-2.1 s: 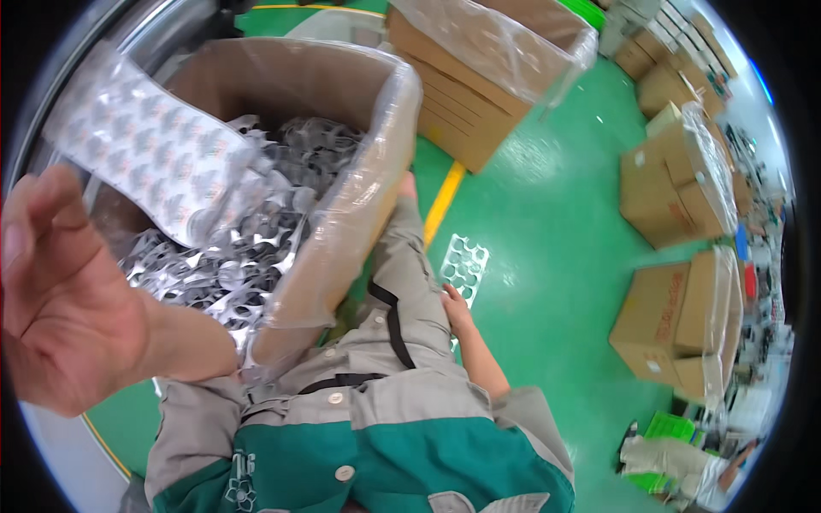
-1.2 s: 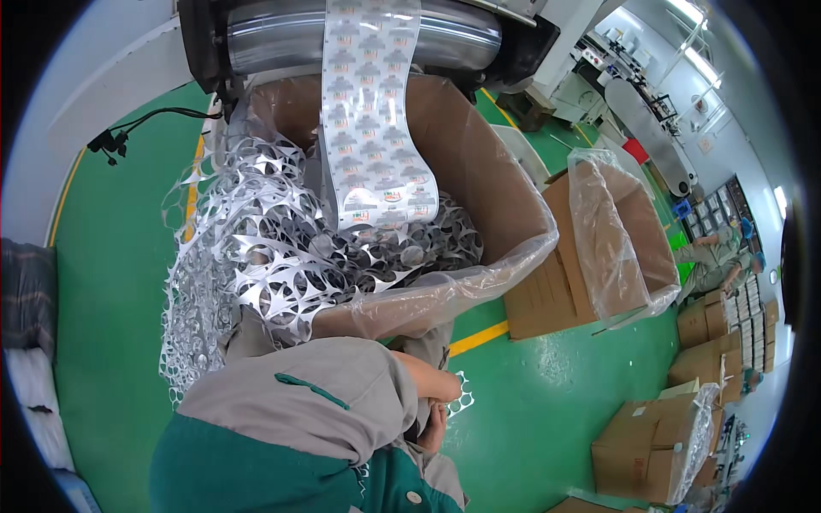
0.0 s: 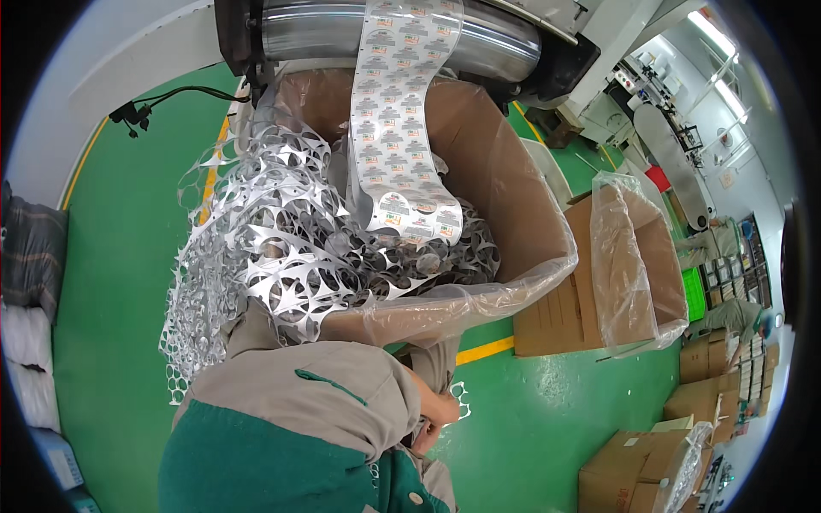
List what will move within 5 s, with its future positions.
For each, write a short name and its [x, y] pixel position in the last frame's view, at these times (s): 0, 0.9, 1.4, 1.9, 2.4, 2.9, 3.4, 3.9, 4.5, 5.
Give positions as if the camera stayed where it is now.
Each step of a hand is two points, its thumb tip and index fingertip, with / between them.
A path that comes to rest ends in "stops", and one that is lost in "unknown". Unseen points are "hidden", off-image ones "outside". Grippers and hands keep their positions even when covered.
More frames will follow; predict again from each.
stainless steel bowl: hidden hidden hidden hidden hidden hidden [418, 261] [418, 264] [457, 231] [439, 194]
printed foil strip: [400, 122] [400, 122] [400, 122] [416, 111] [431, 92] [389, 75] stops
left hand: [431, 422]/[437, 420] [142, 273]/[172, 310] [355, 248]/[377, 231] [351, 211]/[357, 203] [378, 214]/[382, 198] [544, 444]/[608, 451] outside outside outside [107, 162]/[149, 162]
right hand: [427, 420]/[436, 413] [453, 293]/[453, 288] [419, 216]/[414, 208] [435, 339]/[430, 335] [426, 331]/[427, 328] [427, 273]/[415, 268] [436, 253]/[437, 250] [430, 250]/[430, 245] [460, 205]/[473, 194] [422, 232]/[424, 231]

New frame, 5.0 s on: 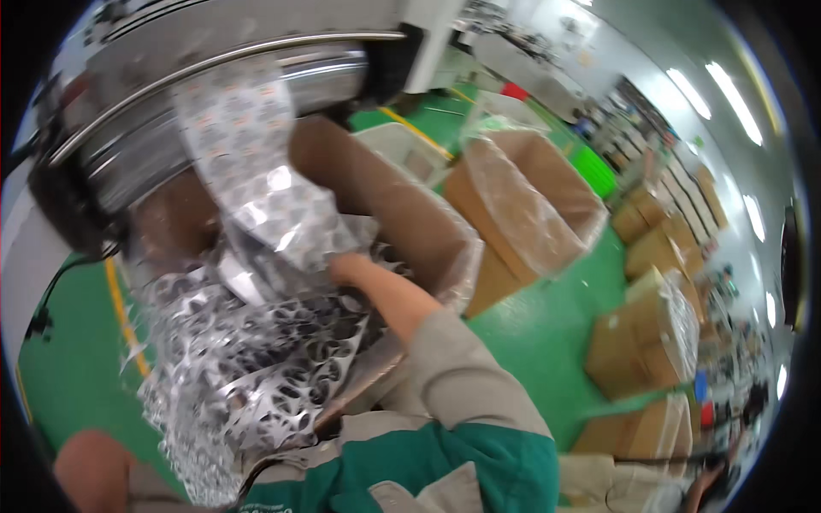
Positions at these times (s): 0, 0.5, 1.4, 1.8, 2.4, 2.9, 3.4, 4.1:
stainless steel bowl: [342, 243] [306, 220] [369, 301] [371, 275] [326, 167] [362, 244] [360, 275] [352, 273]
printed foil strip: [257, 160] [257, 160] [257, 160] [257, 160] [242, 145] [251, 167] [267, 180] [268, 142]
perforated foil scrap web: [257, 366] [257, 366] [257, 366] [257, 366] [271, 360] [284, 374] [284, 386] [270, 352]
right hand: [343, 279]/[343, 276] [353, 207]/[345, 205] [354, 274]/[370, 269] [375, 249]/[386, 248] [393, 161]/[369, 157] [368, 220]/[374, 219] [348, 250]/[364, 240] [373, 227]/[368, 236]

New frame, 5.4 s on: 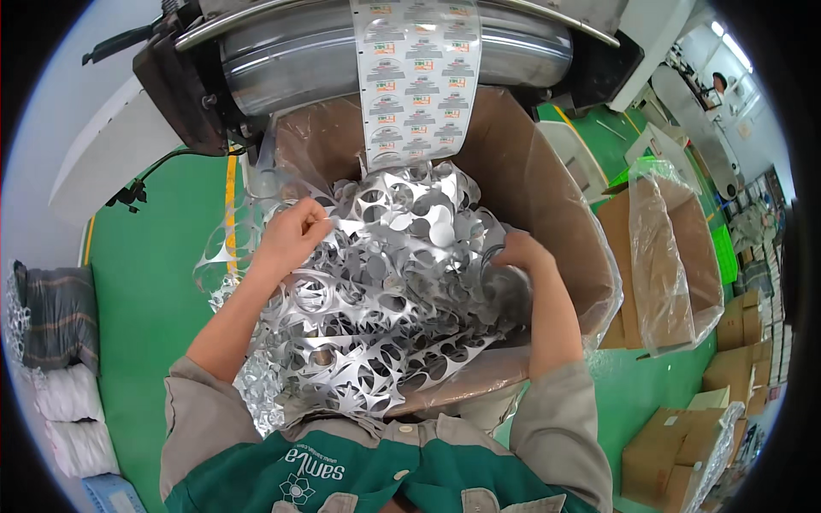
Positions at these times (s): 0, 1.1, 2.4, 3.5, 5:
stainless steel bowl: [498, 289] [479, 260] [502, 247] [488, 287] [456, 210]
perforated foil scrap web: [340, 301] [352, 310] [362, 290] [335, 300] [362, 321]
left hand: [325, 224]/[319, 217] [358, 232]/[360, 234] [313, 315]/[310, 314] [241, 250]/[243, 223] [342, 378]/[304, 351]
right hand: [492, 260]/[506, 249] [481, 226]/[502, 218] [516, 218]/[521, 212] [481, 252]/[496, 239] [509, 198]/[499, 190]

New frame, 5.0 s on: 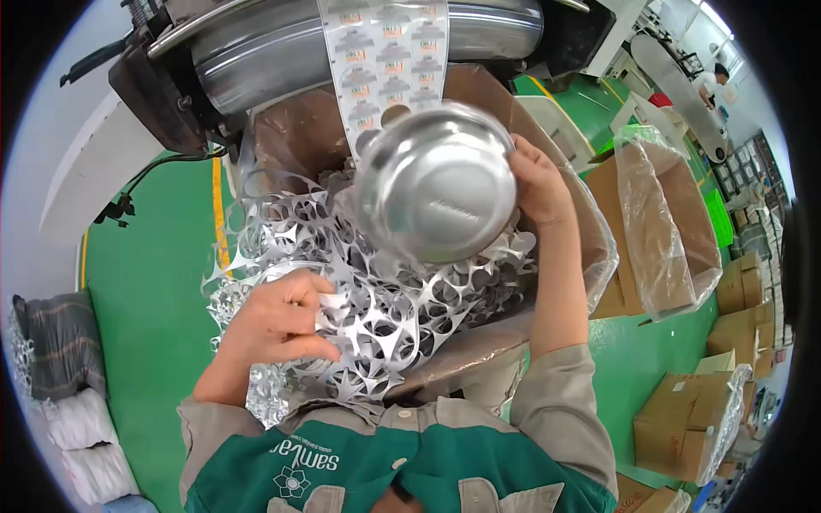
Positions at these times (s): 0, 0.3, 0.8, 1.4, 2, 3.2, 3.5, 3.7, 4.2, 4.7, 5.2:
stainless steel bowl: [439, 185] [430, 222] [417, 279] [399, 241] [453, 230] [478, 252] [472, 226] [473, 156] [441, 254] [480, 251] [466, 263]
perforated foil scrap web: [353, 301] [347, 310] [288, 318] [271, 305] [321, 284] [321, 289] [334, 298] [314, 298] [306, 300] [331, 298] [335, 293]
left hand: [337, 359]/[297, 335] [174, 399]/[189, 374] [96, 340]/[128, 342] [72, 348]/[81, 323] [246, 254]/[222, 182] [231, 258]/[237, 241] [283, 320]/[277, 284] [274, 213]/[283, 200] [286, 210]/[288, 196] [317, 220]/[315, 215] [285, 192]/[286, 189]
right hand: [490, 167]/[480, 161] [452, 231]/[462, 217] [460, 214]/[434, 214] [467, 184]/[437, 185] [461, 206]/[470, 196] [463, 228]/[474, 207] [476, 208]/[485, 198] [571, 151]/[531, 123] [463, 231]/[458, 218] [466, 217]/[479, 201] [446, 249]/[458, 227]

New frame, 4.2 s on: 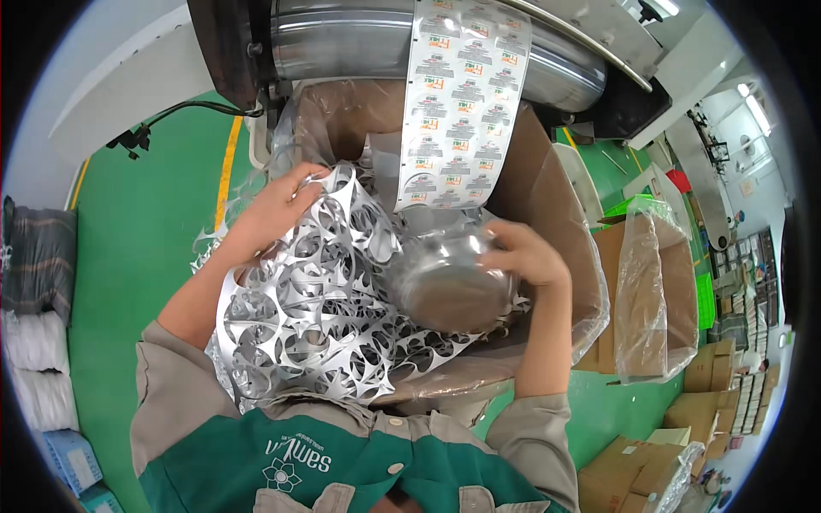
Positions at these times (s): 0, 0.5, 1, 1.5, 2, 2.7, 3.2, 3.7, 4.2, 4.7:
stainless steel bowl: [454, 277] [485, 282] [468, 289] [436, 271] [445, 217] [453, 237] [433, 255] [483, 156] [479, 207] [494, 231]
perforated foil scrap web: [314, 289] [339, 293] [339, 287] [352, 312] [326, 313] [346, 305] [340, 285] [340, 302] [354, 281] [385, 296]
left hand: [318, 194]/[322, 179] [346, 212]/[343, 206] [316, 173]/[316, 170] [218, 330]/[248, 335] [243, 382]/[263, 407] [280, 269]/[267, 156] [322, 199]/[334, 182] [371, 283]/[364, 268] [350, 330]/[371, 327] [308, 313]/[325, 304]
right hand: [483, 261]/[478, 247] [481, 246]/[496, 234] [453, 271]/[468, 252] [464, 229]/[462, 232] [536, 197]/[496, 188] [468, 220]/[483, 212] [464, 234]/[466, 231] [539, 180]/[516, 174] [534, 205]/[531, 189] [508, 225]/[522, 212]

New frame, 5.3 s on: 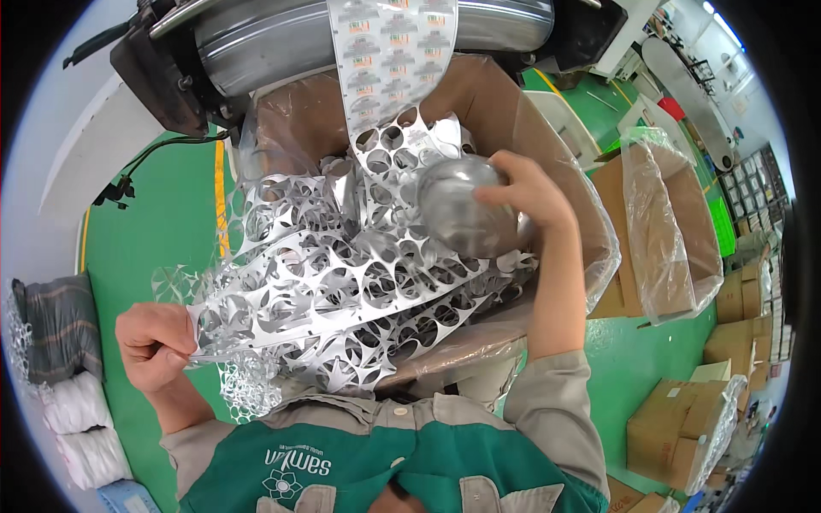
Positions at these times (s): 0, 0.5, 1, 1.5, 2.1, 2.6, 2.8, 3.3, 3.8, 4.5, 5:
stainless steel bowl: [468, 208] [473, 237] [461, 151] [457, 220] [457, 244] [432, 235] [426, 224] [438, 272] [415, 252] [390, 271] [392, 271]
printed foil strip: [390, 64] [390, 64] [390, 64] [390, 64] [390, 64] [404, 58] [418, 68] [419, 79] [405, 72] [379, 57] [379, 57]
perforated foil scrap web: [327, 289] [308, 290] [303, 293] [302, 291] [316, 309] stops
left hand: [182, 359]/[182, 349] [78, 307]/[72, 288] [345, 309]/[359, 279] [324, 267]/[338, 260] [329, 129]/[304, 98] [362, 83]/[380, 93] [367, 110]/[387, 113] [362, 138]/[389, 145] [362, 164]/[386, 184] [378, 162]/[388, 167] [381, 163]/[390, 166]
right hand: [481, 195]/[492, 179] [463, 217]/[478, 201] [530, 138]/[513, 121] [470, 199]/[473, 188] [447, 222]/[465, 207] [429, 246]/[434, 216] [407, 216]/[427, 191] [435, 209]/[450, 177] [439, 181]/[450, 177] [416, 197]/[410, 206] [416, 197]/[407, 203]

